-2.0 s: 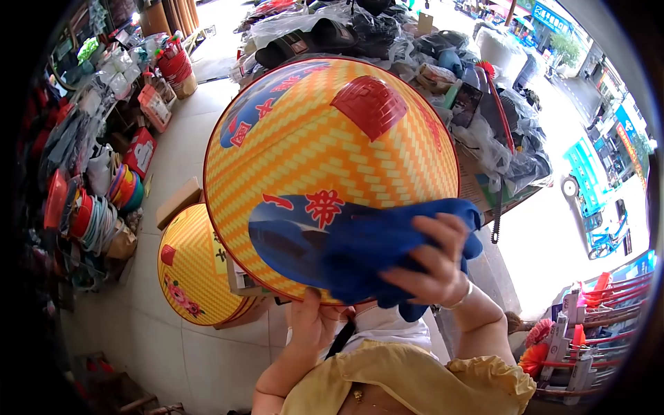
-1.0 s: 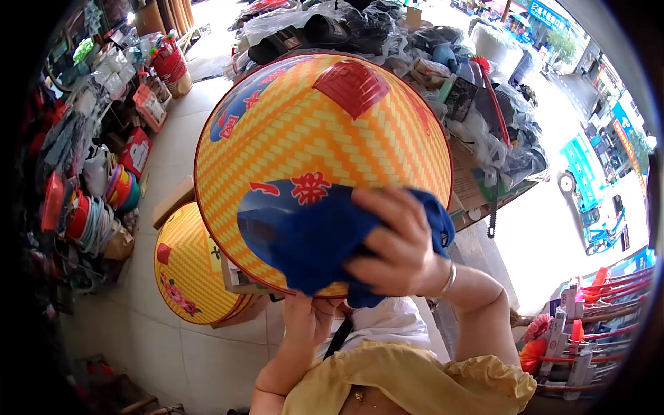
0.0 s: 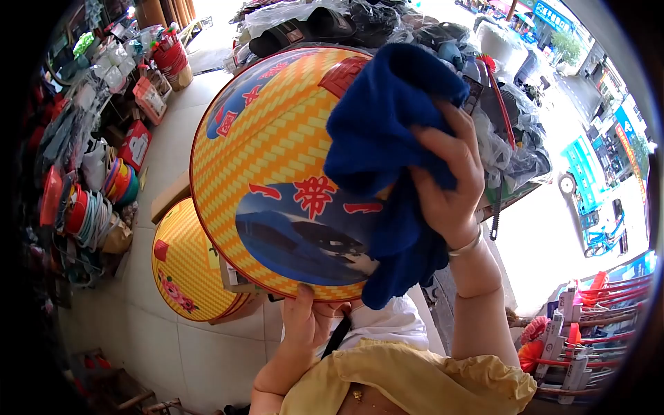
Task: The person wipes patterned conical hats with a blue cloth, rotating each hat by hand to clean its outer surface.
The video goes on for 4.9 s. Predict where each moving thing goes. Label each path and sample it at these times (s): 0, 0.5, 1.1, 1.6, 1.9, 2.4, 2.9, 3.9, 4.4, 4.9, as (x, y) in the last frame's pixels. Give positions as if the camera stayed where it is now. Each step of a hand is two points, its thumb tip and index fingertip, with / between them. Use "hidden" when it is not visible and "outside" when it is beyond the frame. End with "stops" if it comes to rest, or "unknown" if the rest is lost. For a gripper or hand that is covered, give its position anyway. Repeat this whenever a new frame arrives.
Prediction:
yellow conical hat with blue pictures and red knots: (320, 171) (325, 168) (320, 164) (321, 173) (323, 170) (321, 175) (321, 178) (307, 184) (314, 174) (327, 175)
blue cloth: (394, 156) (351, 247) (345, 265) (380, 175) (347, 253) (374, 220) (421, 177) (411, 152) (338, 269) (365, 234)
left hand: (298, 288)/(309, 258) (295, 285)/(312, 257) (293, 276)/(308, 256) (297, 288)/(310, 256) (298, 281)/(312, 257) (294, 288)/(310, 258) (289, 289)/(312, 261) (264, 294)/(296, 262) (291, 287)/(308, 254) (257, 287)/(281, 256)
right hand: (410, 171)/(410, 137) (370, 259)/(355, 253) (344, 291)/(330, 294) (399, 196)/(393, 161) (365, 277)/(347, 277) (388, 239)/(383, 213) (425, 170)/(434, 134) (418, 125)/(416, 83) (355, 291)/(334, 292) (364, 249)/(348, 243)

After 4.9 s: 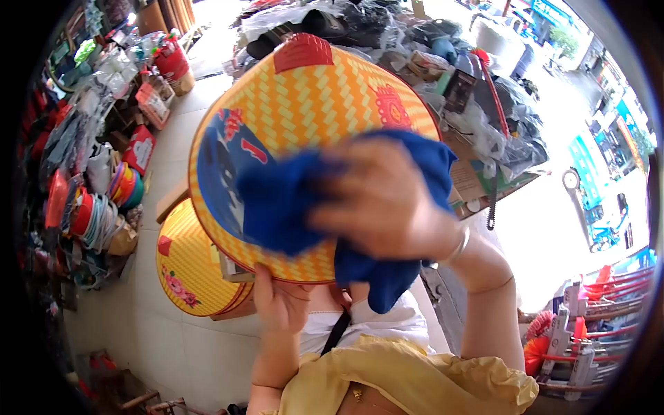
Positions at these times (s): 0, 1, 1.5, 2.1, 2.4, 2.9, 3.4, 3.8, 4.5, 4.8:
yellow conical hat with blue pictures and red knots: (315, 163) (316, 163) (300, 174) (296, 161) (314, 152) (327, 134) (329, 122) (326, 123) (324, 133) (342, 140)
blue cloth: (342, 207) (341, 237) (412, 141) (402, 167) (417, 147) (427, 145) (405, 122) (379, 99) (380, 125) (353, 105)
left hand: (250, 269)/(273, 239) (254, 260)/(277, 239) (218, 272)/(176, 255) (318, 112)/(303, 67) (318, 100)/(311, 58) (318, 83)/(313, 46) (311, 82)/(303, 44) (315, 79)/(305, 44) (320, 83)/(301, 26) (291, 96)/(247, 26)
right hand: (344, 224)/(325, 213) (339, 276)/(327, 275) (405, 93)/(410, 66) (412, 137)/(414, 112) (413, 114)/(416, 87) (415, 91)/(417, 79) (381, 67)/(379, 53) (368, 98)/(367, 58) (380, 146)/(379, 101) (285, 58)/(277, 21)

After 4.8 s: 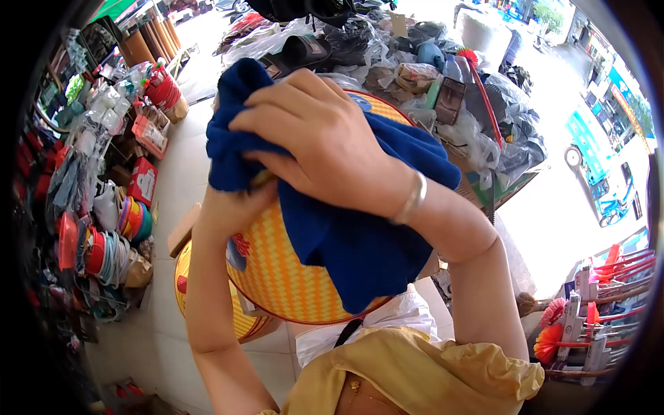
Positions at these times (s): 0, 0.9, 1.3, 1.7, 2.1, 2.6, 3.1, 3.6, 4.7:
yellow conical hat with blue pictures and red knots: (330, 207) (327, 215) (322, 215) (326, 203) (310, 214) (304, 218) (285, 233) (291, 226) (278, 230)
blue cloth: (332, 197) (338, 183) (404, 180) (359, 258) (416, 191) (343, 280) (398, 212) (403, 205) (397, 214)
left hand: (277, 169)/(220, 103) (281, 210)/(239, 138) (278, 202)/(238, 132) (286, 174)/(260, 119) (289, 175)/(263, 123) (287, 173)/(263, 124) (287, 172)/(258, 124) (288, 176)/(261, 127) (285, 170)/(257, 124)
right hand: (261, 153)/(243, 122) (257, 112)/(261, 93) (378, 125)/(381, 105) (344, 300)/(325, 299) (414, 163)/(417, 138) (353, 294)/(331, 294) (401, 197)/(405, 169) (408, 187)/(409, 158) (402, 200)/(406, 168)

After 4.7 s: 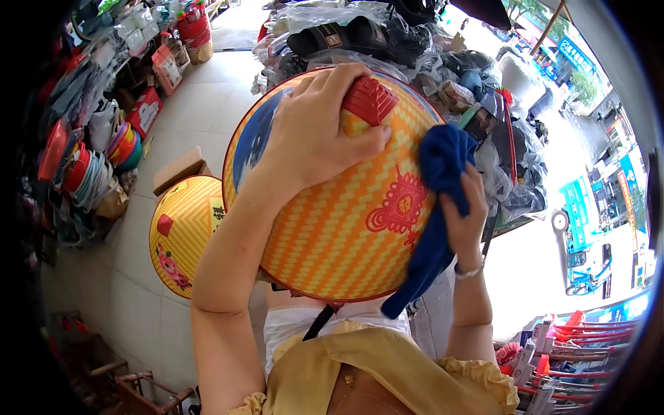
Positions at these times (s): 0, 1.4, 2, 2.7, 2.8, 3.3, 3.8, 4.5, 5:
yellow conical hat with blue pictures and red knots: (340, 185) (366, 178) (377, 173) (383, 177) (377, 178) (370, 178) (370, 181) (379, 180) (377, 186)
blue cloth: (436, 207) (450, 193) (420, 179) (418, 164) (423, 166) (423, 174) (435, 175) (400, 207) (445, 206)
left hand: (373, 127)/(360, 73) (373, 126)/(375, 73) (391, 124)/(375, 68) (370, 140)/(373, 77) (365, 137)/(369, 74) (375, 133)/(376, 76) (365, 129)/(363, 72) (364, 125)/(364, 70) (368, 128)/(366, 75)
right hand: (443, 197)/(457, 170) (457, 156)/(463, 137) (426, 183)/(432, 141) (409, 136)/(418, 92) (418, 99)/(414, 76) (421, 167)/(427, 125) (430, 106)/(427, 90) (403, 233)/(393, 197) (453, 180)/(463, 154)

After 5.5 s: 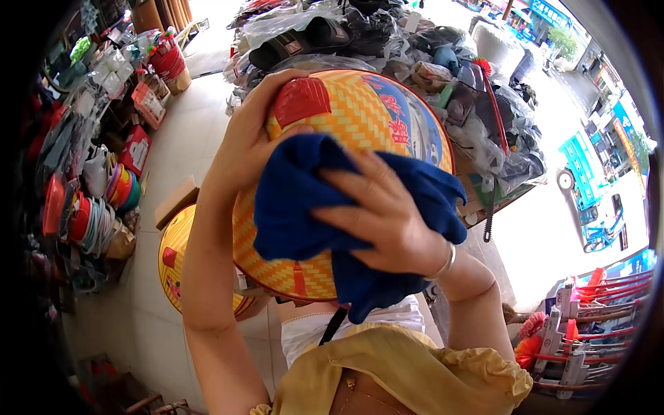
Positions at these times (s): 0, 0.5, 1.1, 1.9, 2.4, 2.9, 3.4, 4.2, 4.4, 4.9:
yellow conical hat with blue pictures and red knots: (334, 187) (336, 192) (344, 187) (347, 185) (333, 190) (321, 193) (321, 183) (320, 189) (324, 188) (326, 186)
blue cloth: (353, 218) (425, 201) (368, 178) (406, 209) (377, 216) (430, 216) (429, 210) (351, 255) (346, 277) (396, 193)
left hand: (312, 125)/(304, 76) (309, 129)/(301, 79) (305, 123)/(295, 81) (320, 122)/(318, 77) (315, 127)/(313, 80) (254, 254)/(229, 220) (242, 265)/(219, 241) (278, 290)/(259, 256) (280, 285)/(264, 258) (284, 292)/(268, 264)
right hand: (352, 239)/(321, 210) (427, 182)/(437, 152) (344, 111)/(340, 70) (410, 233)/(413, 193) (391, 228)/(376, 193) (438, 189)/(441, 161) (441, 191)/(447, 164) (360, 285)/(346, 264) (337, 298)/(316, 290) (409, 168)/(416, 126)

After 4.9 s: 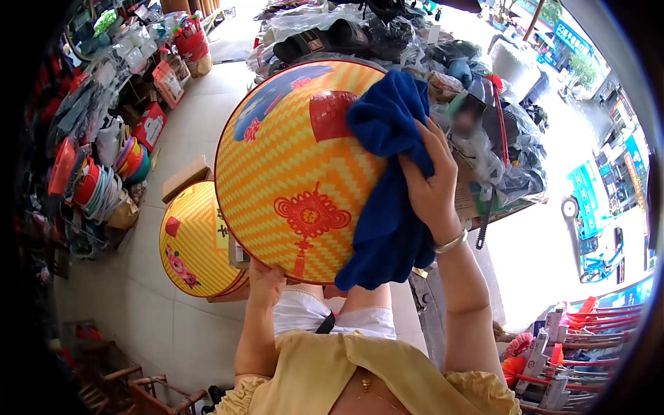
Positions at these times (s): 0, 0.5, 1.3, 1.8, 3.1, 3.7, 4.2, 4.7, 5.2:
yellow conical hat with blue pictures and red knots: (330, 171) (318, 169) (310, 182) (314, 171) (327, 169) (326, 165) (318, 168) stops
blue cloth: (389, 176) (318, 228) (373, 205) (374, 193) (334, 215) (326, 246) (389, 155) (333, 243) (394, 168)
left hand: (278, 264)/(267, 237) (281, 271)/(279, 243) (281, 275)/(270, 240) (287, 280)/(289, 250) (261, 256)/(253, 223) (252, 242)/(276, 222) (247, 246)/(260, 222) (282, 253)/(301, 229) (267, 252)/(279, 225)
right hand: (403, 157)/(412, 119) (330, 242)/(310, 217) (395, 155)/(411, 126) (398, 160)/(412, 128) (325, 227)/(304, 215) (309, 282)/(289, 275) (394, 129)/(389, 89) (320, 277)/(304, 272) (405, 166)/(401, 125)

